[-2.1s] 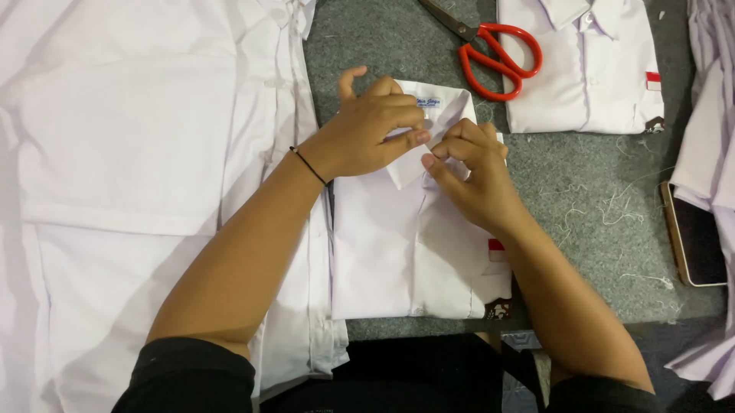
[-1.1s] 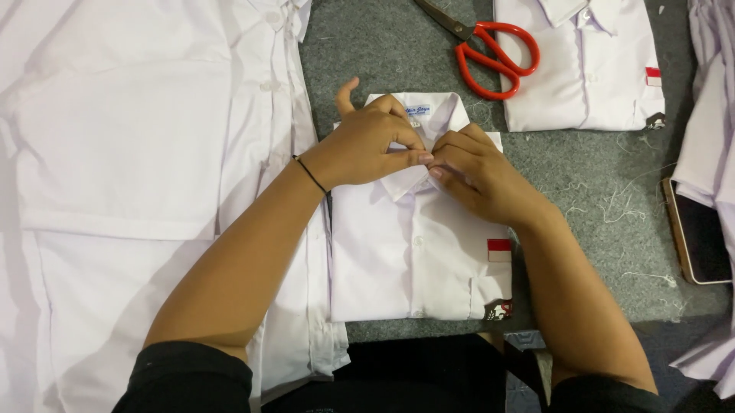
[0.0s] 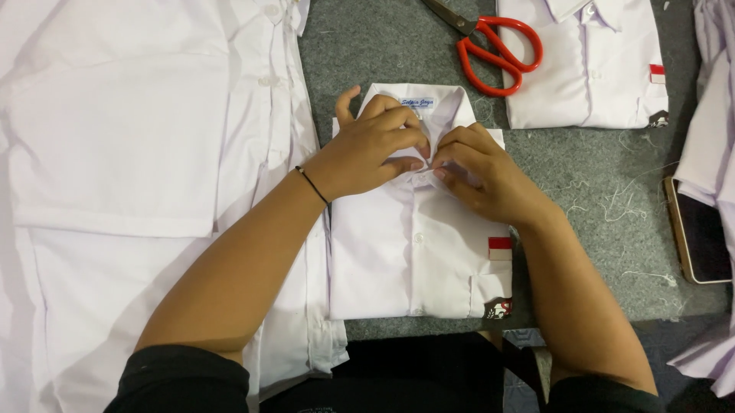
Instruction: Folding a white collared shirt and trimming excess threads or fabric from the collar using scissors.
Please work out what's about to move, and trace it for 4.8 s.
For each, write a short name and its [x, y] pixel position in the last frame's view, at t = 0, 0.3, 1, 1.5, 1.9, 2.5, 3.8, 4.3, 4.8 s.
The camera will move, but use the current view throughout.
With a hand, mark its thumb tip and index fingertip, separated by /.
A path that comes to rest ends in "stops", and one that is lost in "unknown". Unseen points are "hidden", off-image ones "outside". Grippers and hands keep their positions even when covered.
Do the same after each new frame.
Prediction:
left hand: [424, 164]/[419, 150] [414, 172]/[414, 158] [416, 175]/[422, 149] [421, 170]/[427, 158] [422, 168]/[432, 153] [421, 169]/[432, 149] [450, 239]/[468, 221] [449, 241]/[471, 224] [454, 210]/[467, 184]
right hand: [435, 170]/[433, 167] [432, 169]/[430, 164] [432, 161]/[437, 139] [437, 151]/[436, 110] [442, 116]/[443, 111] [515, 107]/[514, 96] [496, 140]/[494, 134] [504, 132]/[505, 126] [496, 142]/[497, 136]

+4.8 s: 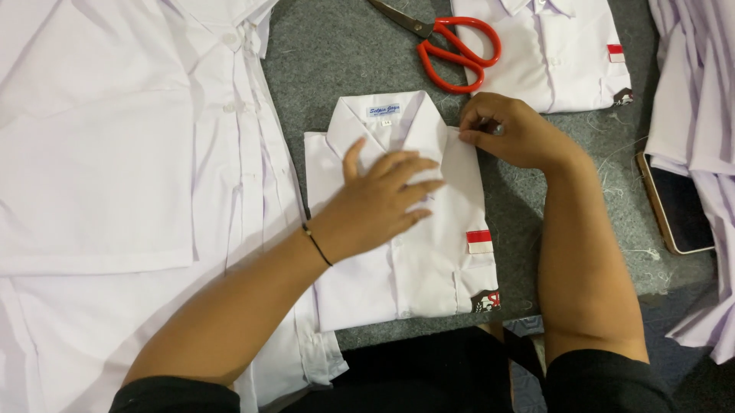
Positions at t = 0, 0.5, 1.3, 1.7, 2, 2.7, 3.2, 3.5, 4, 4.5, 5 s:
left hand: [428, 211]/[438, 184] [324, 134]/[328, 132] [436, 252]/[453, 207] outside/[483, 392] [447, 344]/[457, 255] [473, 370]/[503, 342] [440, 250]/[414, 173] [441, 252]/[415, 175] [438, 249]/[411, 180] [432, 407]/outside [451, 381]/[468, 342]
right hand: [463, 140]/[465, 134] [460, 127]/[457, 131] [469, 122]/[461, 115] [457, 129]/[451, 123] [458, 129]/[453, 123] [462, 109]/[455, 113] [397, 154]/[384, 117] [404, 135]/[389, 97] [388, 158]/[364, 130] [386, 150]/[366, 117] [384, 150]/[365, 119]

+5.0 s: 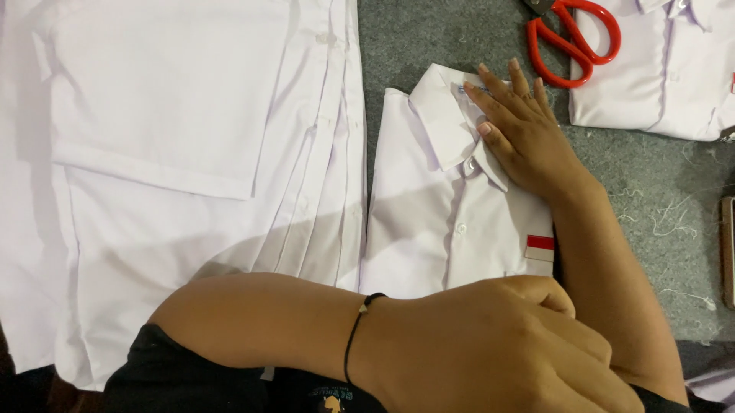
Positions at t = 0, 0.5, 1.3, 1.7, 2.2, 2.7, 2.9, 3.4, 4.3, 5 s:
red-handled scissors: [558, 22] [558, 22] [558, 22] [558, 22] [558, 22] [558, 22] [558, 22] [558, 22] [558, 22] [523, 9]
left hand: [550, 390]/[565, 353] [593, 309]/[558, 273] [434, 87]/[427, 63] [432, 90]/[418, 85] [432, 90]/[420, 83] [435, 87]/[426, 79] [437, 83]/[417, 92] [451, 74]/[440, 75] [435, 68]/[441, 50] [432, 65]/[435, 77]
right hand: [482, 125]/[468, 85] [485, 132]/[478, 84] [458, 166]/[460, 100] [399, 378]/[363, 283] [392, 371]/[369, 265] [423, 366]/[372, 298] [465, 308]/[426, 286] [551, 94]/[544, 106] [587, 62]/[587, 60] [534, 43]/[546, 16]

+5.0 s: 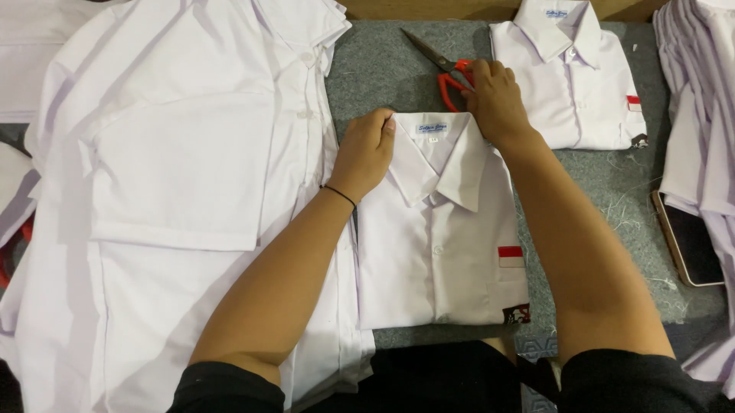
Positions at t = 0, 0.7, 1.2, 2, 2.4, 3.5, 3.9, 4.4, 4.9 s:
left hand: [391, 120]/[395, 128] [404, 122]/[407, 101] [405, 130]/[402, 114] [447, 188]/[443, 166] [446, 192]/[439, 171] [446, 192]/[440, 171] [468, 227]/[479, 207] [481, 332]/[497, 275] [511, 327]/[525, 268]
right hand: [469, 94]/[473, 74] [471, 132]/[467, 137] [479, 118]/[476, 139] [483, 111]/[478, 133] [480, 108]/[490, 135] [487, 105]/[499, 136] [473, 118]/[473, 143] [476, 115]/[491, 148] [479, 118]/[491, 147]

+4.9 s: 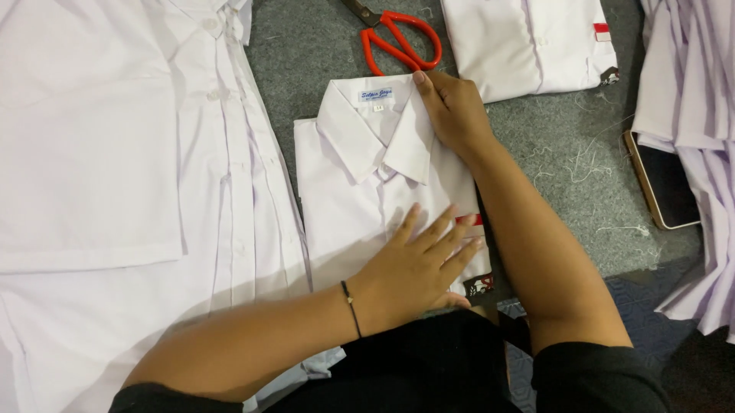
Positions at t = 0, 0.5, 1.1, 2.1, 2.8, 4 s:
left hand: [469, 305]/[479, 241] [471, 326]/[497, 321] [482, 360]/[499, 341] [398, 341]/[390, 288] [418, 361]/[417, 314] [368, 271]/[314, 214]
right hand: [417, 74]/[436, 106] [416, 78]/[420, 100] [423, 88]/[427, 92] [434, 343]/[442, 283] [448, 337]/[454, 284] [457, 250]/[483, 196]

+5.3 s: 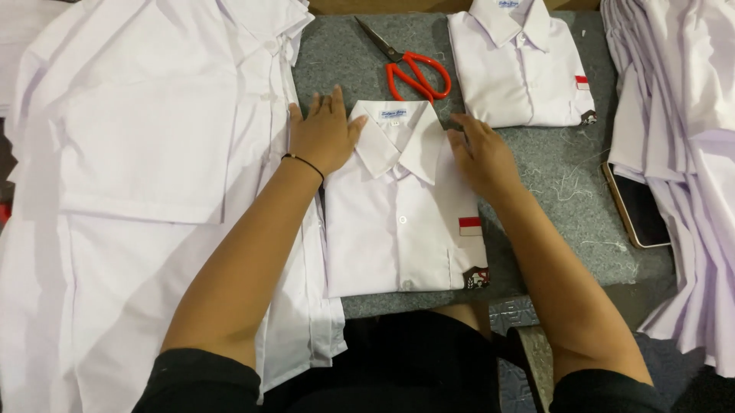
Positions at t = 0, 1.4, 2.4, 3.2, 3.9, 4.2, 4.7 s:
left hand: [364, 117]/[337, 91] [409, 149]/[398, 160] [408, 147]/[398, 160] [381, 94]/[376, 80] [395, 91]/[392, 84] [382, 87]/[379, 85] [348, 74]/[346, 83]
right hand: [451, 136]/[452, 117] [420, 104]/[426, 111] [421, 84]/[432, 98] [407, 94]/[409, 88] [397, 89]/[398, 90] [402, 89]/[402, 90] [416, 84]/[419, 92]

